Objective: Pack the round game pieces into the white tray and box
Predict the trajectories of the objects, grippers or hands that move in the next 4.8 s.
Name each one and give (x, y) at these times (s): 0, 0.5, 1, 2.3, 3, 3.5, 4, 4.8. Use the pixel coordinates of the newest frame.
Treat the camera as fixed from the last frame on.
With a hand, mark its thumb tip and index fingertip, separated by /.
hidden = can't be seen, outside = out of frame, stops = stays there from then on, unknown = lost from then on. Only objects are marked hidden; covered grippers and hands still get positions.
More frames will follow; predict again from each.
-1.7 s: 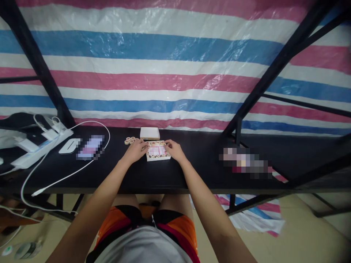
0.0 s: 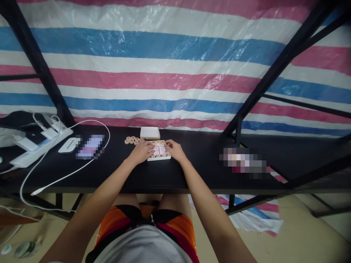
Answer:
left hand: (154, 151)/(155, 150) (145, 147)/(145, 149) (143, 154)/(142, 153) (144, 143)/(145, 143) (143, 148)/(144, 147) stops
right hand: (166, 146)/(164, 144) (166, 146)/(164, 144) (166, 146)/(164, 144) (163, 147)/(162, 146) (164, 147)/(159, 147) stops

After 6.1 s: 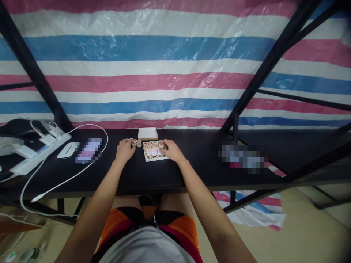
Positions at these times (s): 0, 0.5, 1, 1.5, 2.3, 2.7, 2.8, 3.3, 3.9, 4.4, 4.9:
left hand: (134, 146)/(133, 143) (130, 147)/(129, 142) (130, 147)/(131, 144) (149, 153)/(150, 154) (132, 148)/(132, 146) (132, 148)/(133, 142) (132, 148)/(132, 144) (146, 147)/(146, 147) (154, 153)/(155, 152) (154, 153)/(153, 153) (136, 148)/(138, 147)

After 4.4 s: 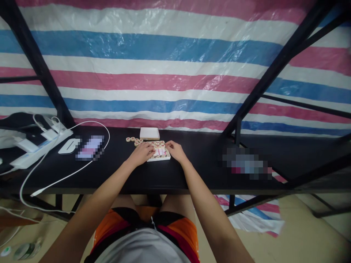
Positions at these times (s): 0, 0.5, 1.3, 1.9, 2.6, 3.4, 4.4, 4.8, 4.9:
round wooden game piece: (128, 140) (128, 140) (128, 140) (128, 140) (128, 140) hidden (151, 147) hidden hidden
left hand: (155, 153)/(154, 153) (137, 147)/(139, 146) (137, 147)/(138, 146) (139, 148)/(139, 149) (160, 155)/(160, 157) (131, 143)/(130, 136) (154, 149)/(154, 145) (153, 147)/(153, 144) (146, 142)/(146, 139)
right hand: (167, 146)/(165, 146) (167, 146)/(165, 146) (167, 146)/(165, 147) (167, 146)/(165, 147) (166, 146)/(165, 147) (163, 147)/(164, 141) (157, 147)/(156, 144) (159, 147)/(158, 144) (161, 146)/(161, 145)

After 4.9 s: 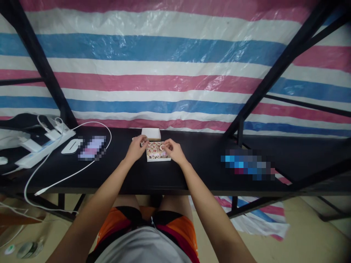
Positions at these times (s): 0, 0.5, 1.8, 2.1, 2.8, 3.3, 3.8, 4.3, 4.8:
round wooden game piece: (138, 141) (138, 141) (138, 141) (138, 141) (138, 142) (139, 143) (138, 145) (156, 151) hidden
left hand: (147, 143)/(147, 139) (136, 145)/(136, 141) (143, 144)/(144, 142) (155, 156)/(155, 157) (144, 144)/(145, 142) (140, 147)/(142, 142) (137, 147)/(139, 145) (157, 154)/(158, 155) (159, 158)/(160, 159)

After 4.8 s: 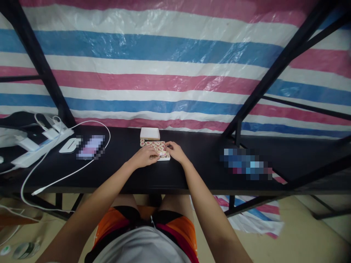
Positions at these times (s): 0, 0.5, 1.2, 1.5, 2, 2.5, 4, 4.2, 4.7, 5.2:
round wooden game piece: (142, 140) (142, 140) (142, 140) (142, 140) (142, 140) (142, 140) (136, 145) (137, 145) (144, 143) hidden
left hand: (159, 158)/(159, 158) (156, 151)/(155, 154) (140, 148)/(143, 144) (139, 147)/(139, 146) (159, 155)/(158, 154) (161, 157)/(162, 157) (136, 146)/(136, 145) (137, 146)/(136, 144) (146, 145)/(146, 144) (163, 157)/(163, 156)

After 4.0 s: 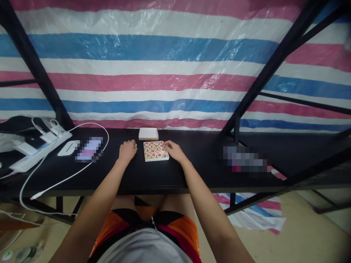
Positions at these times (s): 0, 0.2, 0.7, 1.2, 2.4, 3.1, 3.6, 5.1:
round wooden game piece: (135, 145) (135, 146) (142, 144) hidden hidden hidden hidden hidden
left hand: (135, 146)/(135, 146) (135, 146)/(135, 145) (144, 146)/(144, 145) (162, 157)/(162, 156) (163, 161)/(166, 154) (155, 150)/(156, 145) (154, 152)/(154, 146) (143, 137)/(142, 135)

